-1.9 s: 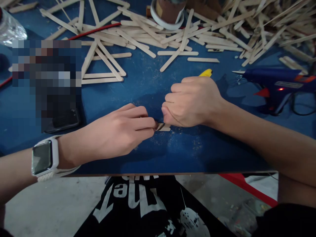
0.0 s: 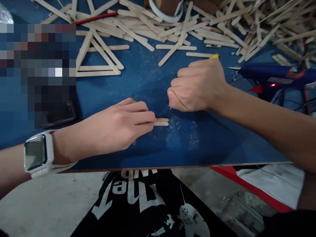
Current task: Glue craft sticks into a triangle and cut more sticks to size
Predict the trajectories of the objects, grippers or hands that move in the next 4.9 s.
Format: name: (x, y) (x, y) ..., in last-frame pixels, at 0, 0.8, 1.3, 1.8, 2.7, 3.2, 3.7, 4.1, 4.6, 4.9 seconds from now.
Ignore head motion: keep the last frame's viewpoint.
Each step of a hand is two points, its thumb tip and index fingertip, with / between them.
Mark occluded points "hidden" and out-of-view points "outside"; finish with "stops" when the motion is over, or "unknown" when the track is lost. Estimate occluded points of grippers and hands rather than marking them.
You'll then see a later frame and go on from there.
yellow craft knife: (212, 59) (226, 83) (202, 101) (189, 111) (186, 113) (187, 113) (187, 113) (186, 114) (183, 115) (183, 113)
wooden craft stick: (155, 124) (148, 110) (143, 114) (144, 123) stops
wooden craft stick: (157, 120) (150, 106) (141, 92) (134, 89) stops
left hand: (144, 124)/(147, 133) (139, 110)/(145, 111) (138, 108)/(142, 113) (142, 119)/(143, 124) (142, 120)/(143, 127) (141, 120)/(143, 126) (142, 120)/(144, 126) (142, 121)/(149, 128) stops
right hand: (163, 90)/(178, 97) (212, 85)/(194, 74) (172, 106)/(161, 101) (166, 121)/(155, 119) (162, 122)/(152, 122) (161, 121)/(152, 123) (161, 121)/(153, 123) (161, 123)/(151, 123) (158, 123)/(150, 126) (156, 123)/(153, 120)

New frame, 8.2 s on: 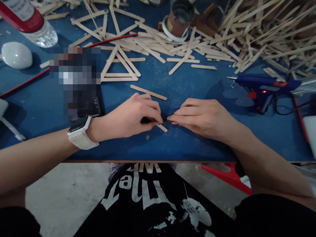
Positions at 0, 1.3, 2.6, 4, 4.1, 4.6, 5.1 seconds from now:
yellow craft knife: (193, 113) hidden (188, 114) (191, 112) (191, 112) (189, 112) (185, 113)
right hand: (174, 120)/(166, 120) (164, 119)/(161, 118) (172, 119)/(164, 118) (176, 119)/(167, 117) (176, 119)/(167, 117) (174, 118)/(168, 116) (169, 119)/(164, 117)

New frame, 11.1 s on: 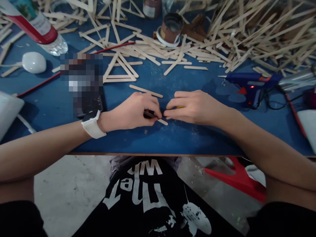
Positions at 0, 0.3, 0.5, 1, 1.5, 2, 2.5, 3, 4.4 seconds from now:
left hand: (154, 117)/(160, 122) (154, 117)/(160, 123) (154, 119)/(158, 124) (151, 120)/(157, 125) (139, 108)/(143, 103) (101, 114)/(95, 96) (151, 117)/(159, 116) (153, 118)/(158, 118) (152, 121)/(158, 118)
right hand: (167, 115)/(165, 115) (176, 111)/(167, 111) (176, 113)/(167, 114) (174, 115)/(165, 116) (171, 115)/(165, 115) (170, 115)/(164, 114) stops

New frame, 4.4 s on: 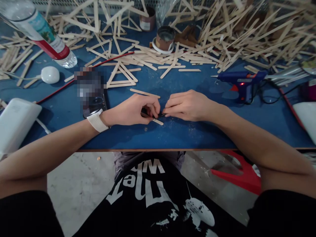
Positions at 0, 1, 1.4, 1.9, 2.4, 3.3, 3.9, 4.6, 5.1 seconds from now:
left hand: (152, 120)/(157, 116) (152, 119)/(157, 117) (152, 119)/(156, 117) (153, 119)/(156, 118) (153, 117)/(159, 115) (120, 111)/(127, 109) (151, 113)/(153, 118) (99, 64)/(98, 75) (110, 75)/(99, 80)

